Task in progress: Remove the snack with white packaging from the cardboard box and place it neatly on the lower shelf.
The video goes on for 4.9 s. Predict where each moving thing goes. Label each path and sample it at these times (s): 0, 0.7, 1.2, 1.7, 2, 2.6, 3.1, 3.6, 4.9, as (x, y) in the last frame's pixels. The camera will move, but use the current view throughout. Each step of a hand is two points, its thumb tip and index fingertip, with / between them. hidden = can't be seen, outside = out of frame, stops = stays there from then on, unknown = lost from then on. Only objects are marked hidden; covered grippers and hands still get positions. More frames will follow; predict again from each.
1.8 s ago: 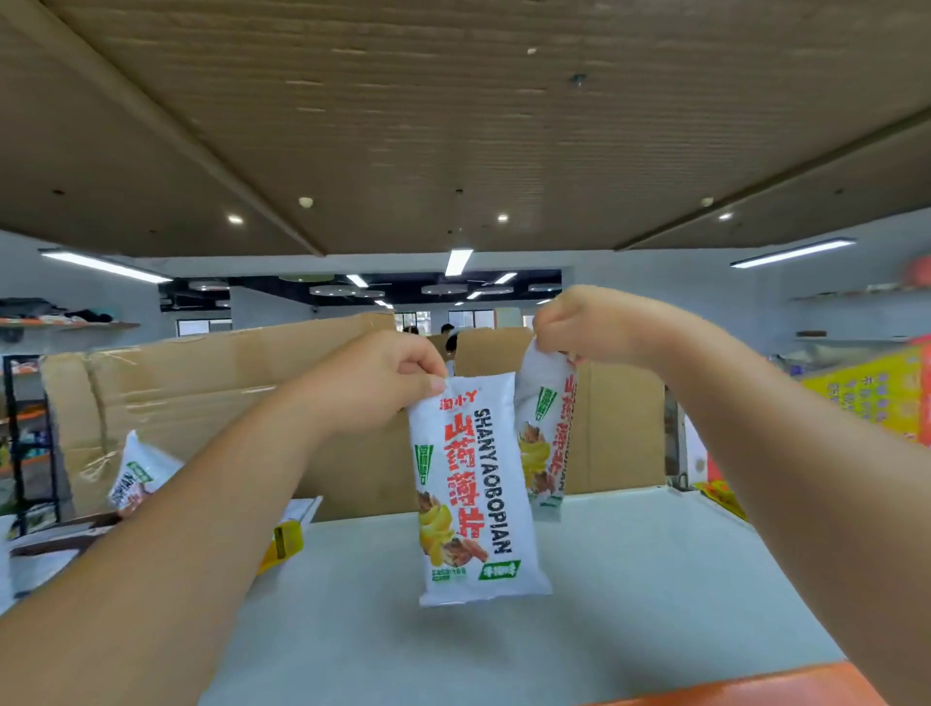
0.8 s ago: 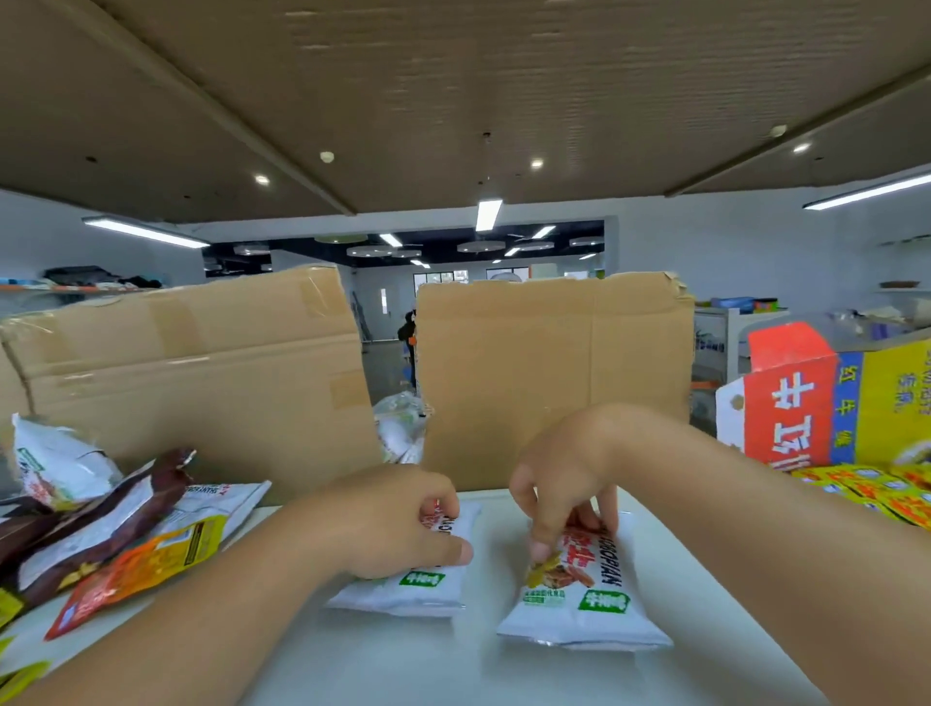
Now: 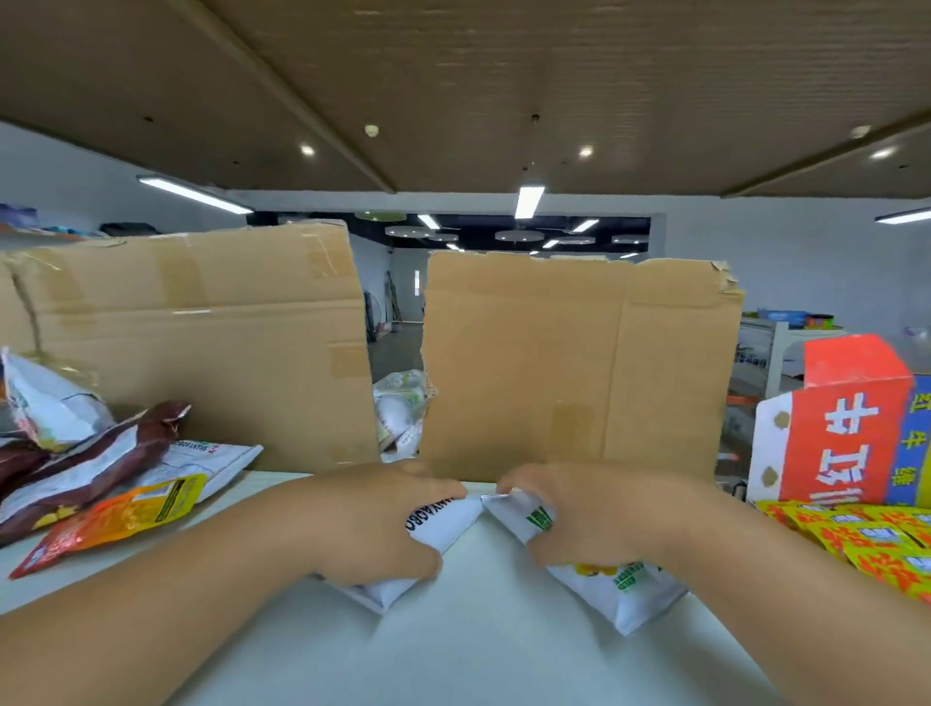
white yam chip bag: (425, 536) (408, 570) (434, 529) (695, 610) hidden hidden hidden outside outside
white yam chip bag: (596, 572) (536, 559) (679, 587) outside hidden hidden hidden hidden outside
left hand: (442, 561)/(468, 513) (423, 549)/(446, 562) (416, 524)/(473, 528) (646, 571)/(856, 520) outside unknown
right hand: (539, 543)/(506, 512) (546, 578)/(511, 508) (708, 604)/(632, 490) outside unknown

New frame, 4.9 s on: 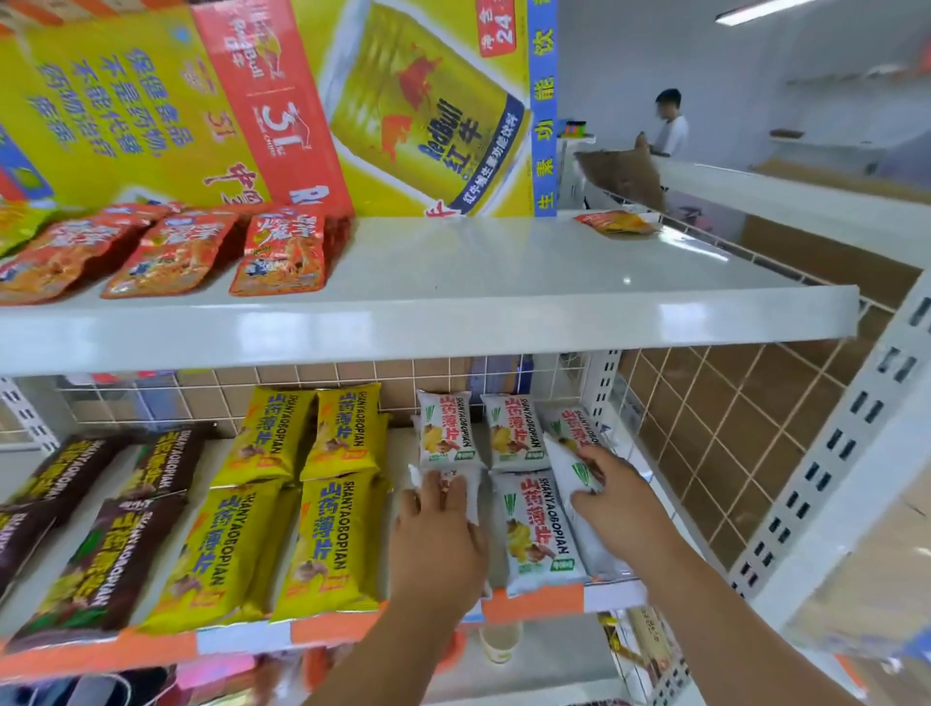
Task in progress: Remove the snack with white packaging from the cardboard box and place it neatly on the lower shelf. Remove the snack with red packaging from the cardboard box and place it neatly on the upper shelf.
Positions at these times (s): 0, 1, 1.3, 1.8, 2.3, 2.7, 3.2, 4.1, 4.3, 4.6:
white yam chip bag: (447, 488) (444, 491) (450, 490) (452, 490) (452, 491) (452, 493) (458, 504) (458, 504) hidden hidden
white yam chip bag: (580, 495) (579, 433) (575, 421) (565, 424) (560, 416) (560, 415) (589, 436) (589, 436) hidden hidden
left hand: (469, 523)/(458, 480) (491, 536)/(470, 470) (494, 534)/(471, 469) (491, 560)/(468, 506) (491, 557)/(468, 500) (488, 553)/(465, 495) (506, 521)/(474, 459) outside unknown
right hand: (578, 494)/(573, 444) (580, 426)/(576, 405) (574, 421)/(572, 394) (564, 421)/(557, 393) (551, 421)/(560, 392) (546, 422)/(560, 392) (534, 450)/(554, 415) outside outside unknown

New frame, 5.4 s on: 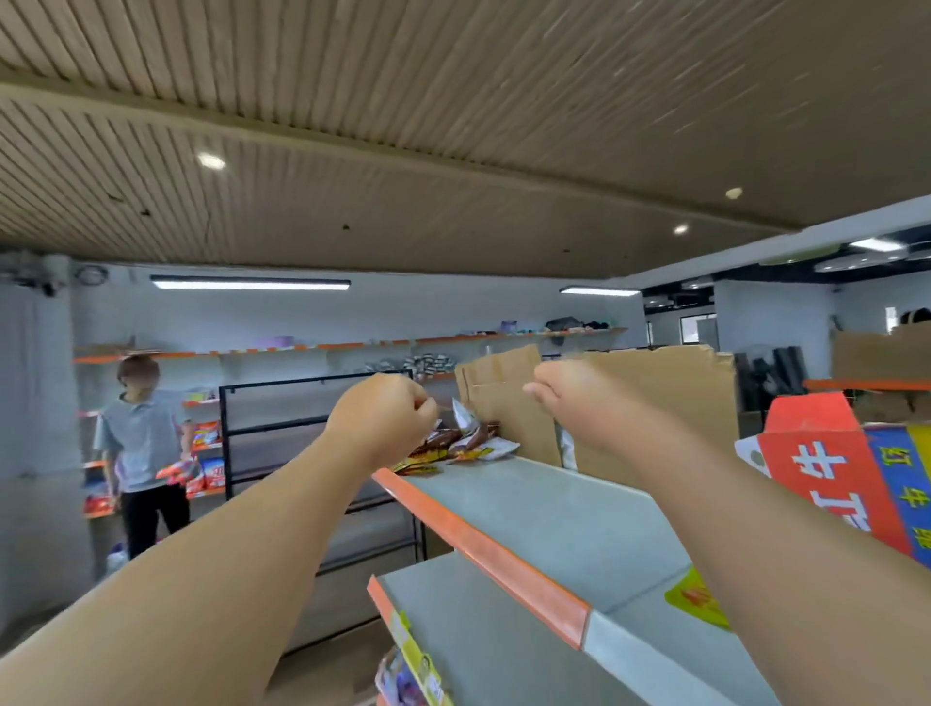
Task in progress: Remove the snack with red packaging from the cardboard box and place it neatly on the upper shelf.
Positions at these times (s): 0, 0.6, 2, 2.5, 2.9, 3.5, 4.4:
red snack packet: hidden hidden (408, 456) (402, 460) (410, 432) (455, 478) (499, 474)
red snack packet: hidden hidden (459, 452) (455, 450) (465, 449) (494, 478) (536, 477)
left hand: (418, 405)/(400, 422) (480, 421)/(480, 382) (388, 464)/(413, 452) (387, 459)/(413, 451) (403, 431)/(407, 431) (462, 469)/(471, 470) (508, 471)/(527, 463)
right hand: (530, 382)/(552, 403) (529, 422)/(515, 375) (467, 453)/(469, 442) (453, 457)/(464, 458) (469, 439)/(472, 445) (481, 470)/(505, 471) (522, 481)/(538, 463)

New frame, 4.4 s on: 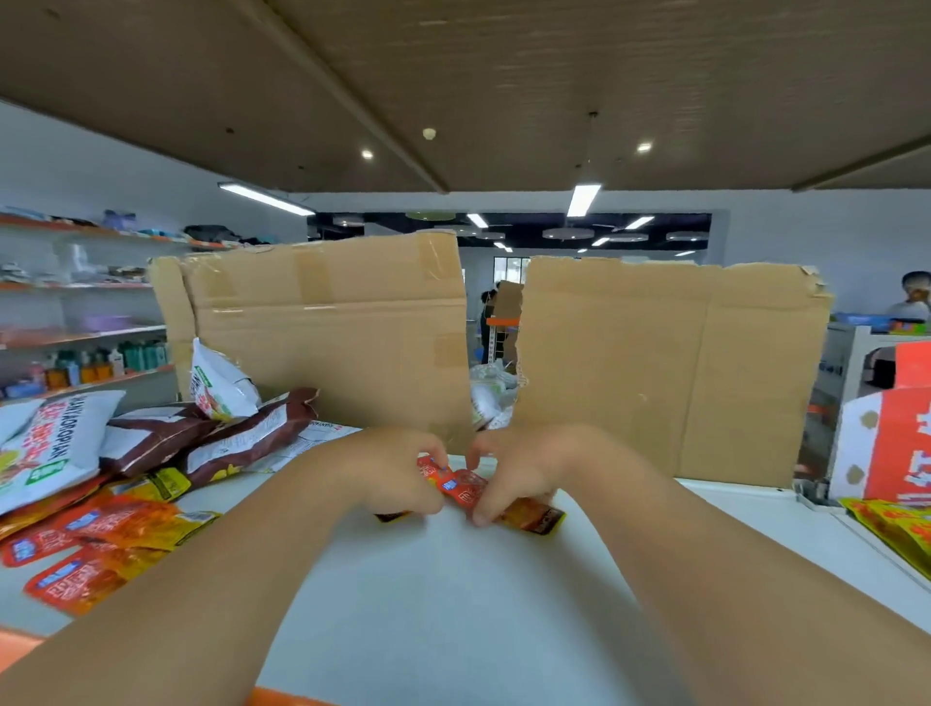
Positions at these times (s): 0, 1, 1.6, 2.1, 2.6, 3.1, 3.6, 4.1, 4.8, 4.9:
red snack packet: (396, 509) (550, 442) outside hidden hidden hidden outside outside outside outside
red snack packet: (492, 498) (678, 440) outside hidden hidden hidden outside outside outside outside
left hand: (432, 502)/(449, 472) (548, 471)/(574, 434) outside unknown
right hand: (479, 517)/(469, 466) (651, 476)/(643, 436) unknown

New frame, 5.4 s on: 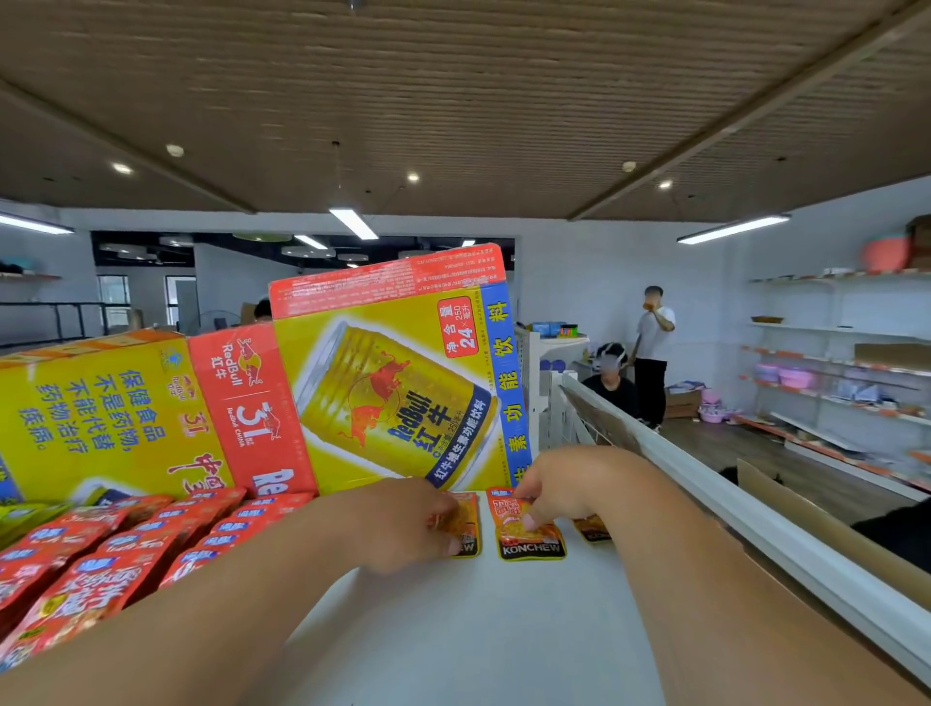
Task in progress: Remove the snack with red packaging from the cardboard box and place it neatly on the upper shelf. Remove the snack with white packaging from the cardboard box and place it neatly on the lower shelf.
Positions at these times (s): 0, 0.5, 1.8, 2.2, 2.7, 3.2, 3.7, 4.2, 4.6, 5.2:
left hand: (456, 542)/(438, 536) (457, 542)/(443, 533) (453, 533)/(452, 512) (451, 499)/(456, 463) (432, 456)/(441, 407) (35, 467)/(92, 411) unknown
right hand: (520, 521)/(513, 496) (513, 534)/(504, 491) (581, 511)/(589, 503) (586, 476)/(582, 488) (489, 474)/(485, 446) (181, 464)/(210, 433) outside unknown

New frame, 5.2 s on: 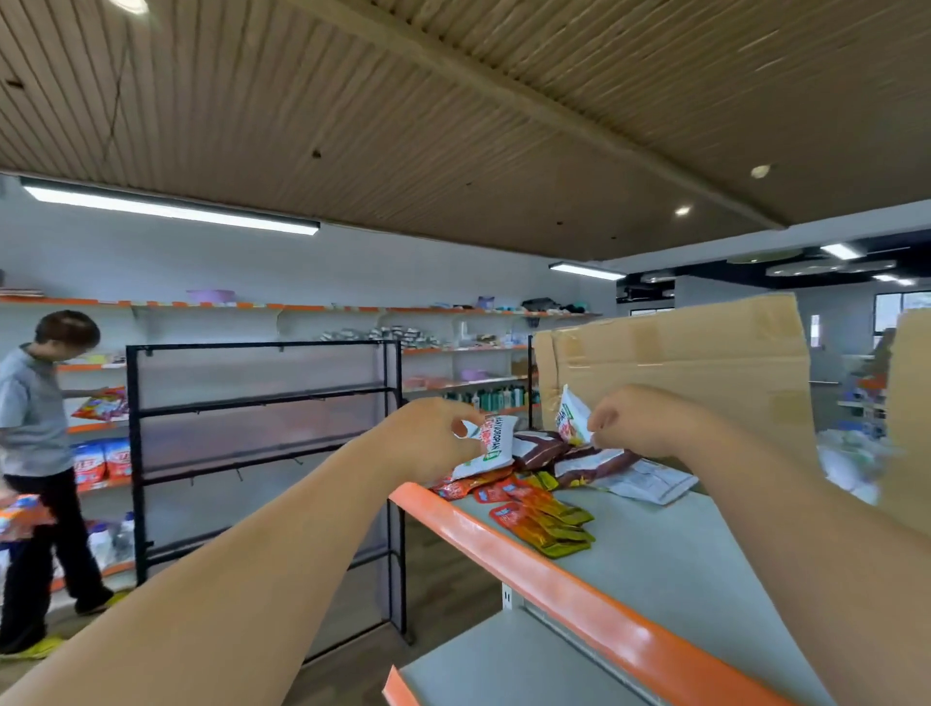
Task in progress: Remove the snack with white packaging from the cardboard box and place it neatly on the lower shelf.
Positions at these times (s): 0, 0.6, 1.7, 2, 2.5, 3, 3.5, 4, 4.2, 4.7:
white yam chip bag: (468, 432) (431, 451) (526, 385) (676, 432) (828, 606) (845, 623) (815, 632) outside hidden hidden
white yam chip bag: (490, 447) (478, 449) (599, 402) (851, 481) outside outside outside outside hidden hidden
left hand: (485, 442)/(486, 420) (454, 444)/(459, 419) (555, 370)/(568, 338) (709, 415)/(739, 375) (914, 609)/(864, 595) (901, 609)/(882, 557) (835, 599)/(841, 595) outside unknown
right hand: (604, 436)/(602, 438) (495, 414)/(502, 415) (610, 367)/(615, 345) (856, 421)/(853, 389) outside outside outside outside unknown

